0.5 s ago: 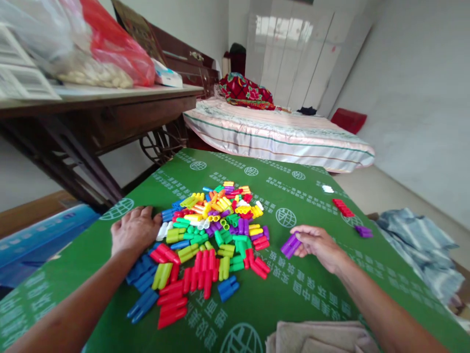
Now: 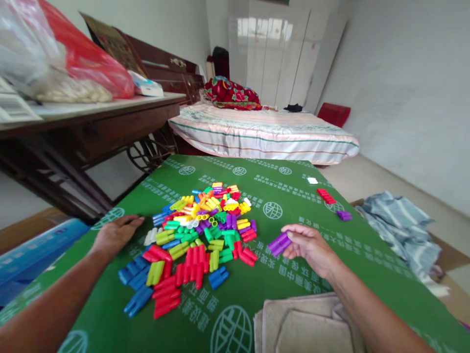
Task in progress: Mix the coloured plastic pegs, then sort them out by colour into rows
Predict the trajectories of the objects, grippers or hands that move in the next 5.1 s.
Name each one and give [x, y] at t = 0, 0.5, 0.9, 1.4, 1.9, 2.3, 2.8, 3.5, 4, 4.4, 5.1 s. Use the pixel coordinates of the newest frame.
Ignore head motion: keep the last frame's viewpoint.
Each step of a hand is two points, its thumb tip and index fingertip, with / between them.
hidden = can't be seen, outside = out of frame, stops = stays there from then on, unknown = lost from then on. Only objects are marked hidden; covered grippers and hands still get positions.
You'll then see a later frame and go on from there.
purple plastic peg: [284, 240] [297, 254] [332, 251] [348, 250] [350, 225] [350, 218] [351, 222] stops
purple plastic peg: [275, 248] [287, 259] [297, 251] [303, 247] [302, 247] [302, 248] [311, 252] [344, 254] [360, 229] [358, 229] [360, 233]
left hand: [140, 218]/[138, 220] [288, 266]/[284, 259] [297, 256]/[295, 262] [301, 250]/[298, 256] [299, 251]/[297, 252] [299, 252]/[298, 254] [307, 255]/[308, 257] [320, 264]/[317, 253] [271, 286]/[268, 276] unknown
right hand: [285, 234]/[281, 232] [302, 249]/[294, 246] [334, 245]/[331, 243] [355, 246]/[352, 236] [347, 224]/[351, 217] [345, 217]/[352, 211] [326, 259]/[313, 241] [346, 260]/[336, 250] [358, 230]/[359, 220] [357, 230]/[360, 218] [307, 234]/[304, 225]

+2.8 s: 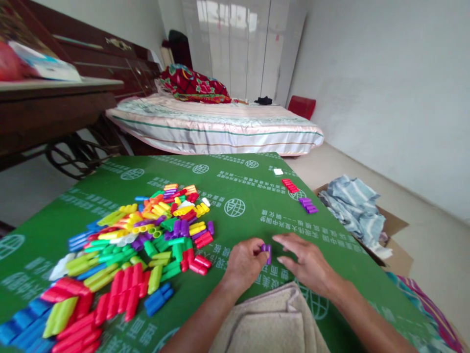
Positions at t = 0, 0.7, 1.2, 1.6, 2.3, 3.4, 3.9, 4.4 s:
purple plastic peg: [267, 253] [300, 248] [318, 218] [317, 218] [315, 223] stops
purple plastic peg: [181, 228] [181, 228] [181, 228] [181, 228] [181, 228] [284, 238] [317, 236] [317, 238]
left hand: [266, 255]/[268, 257] [278, 263]/[277, 251] [215, 306]/[217, 292] unknown
right hand: [283, 256]/[271, 239] [304, 252]/[297, 243] [317, 219]/[319, 209] [317, 219]/[320, 207] [266, 233]/[266, 223] [285, 244]/[275, 235] [322, 241]/[312, 231] [317, 243]/[311, 236]

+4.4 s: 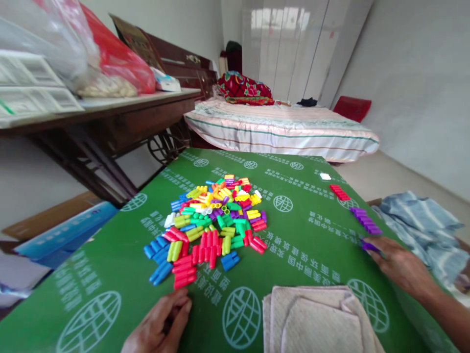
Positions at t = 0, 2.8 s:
purple plastic peg: [369, 246] [384, 242]
right hand: [370, 251]/[362, 242] [397, 252]/[380, 239]

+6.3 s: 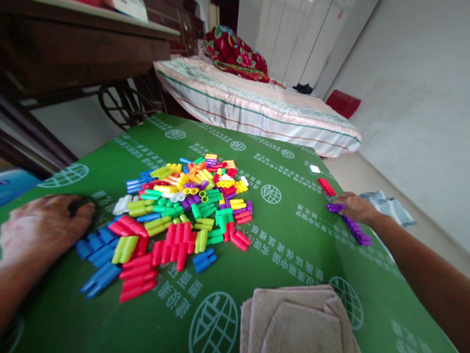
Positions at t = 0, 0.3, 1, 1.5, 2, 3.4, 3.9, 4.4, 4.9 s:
purple plastic peg: hidden hidden hidden hidden [218, 216] [216, 211] [230, 205] [222, 222] [237, 232]
green plastic peg: [224, 219] [224, 219] [224, 219] [224, 219] [220, 228] [223, 229] [229, 220] [221, 234] [215, 233]

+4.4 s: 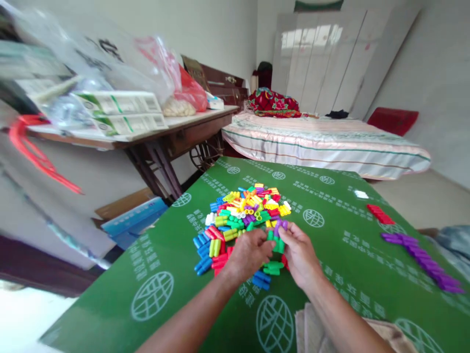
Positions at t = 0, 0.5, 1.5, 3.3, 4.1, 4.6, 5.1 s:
purple plastic peg: [281, 227] [291, 242] [362, 263] [402, 240] [402, 243] [398, 244] [398, 244]
green plastic peg: [276, 242] [269, 244] [273, 233] stops
left hand: [279, 245]/[272, 252] [266, 250]/[263, 247] [191, 219]/[188, 217] unknown
right hand: [280, 228]/[280, 228] [288, 241]/[287, 234] [360, 262]/[350, 257] [403, 251]/[392, 247] [404, 251]/[396, 247] [312, 231]/[307, 234] [289, 234]/[288, 239]

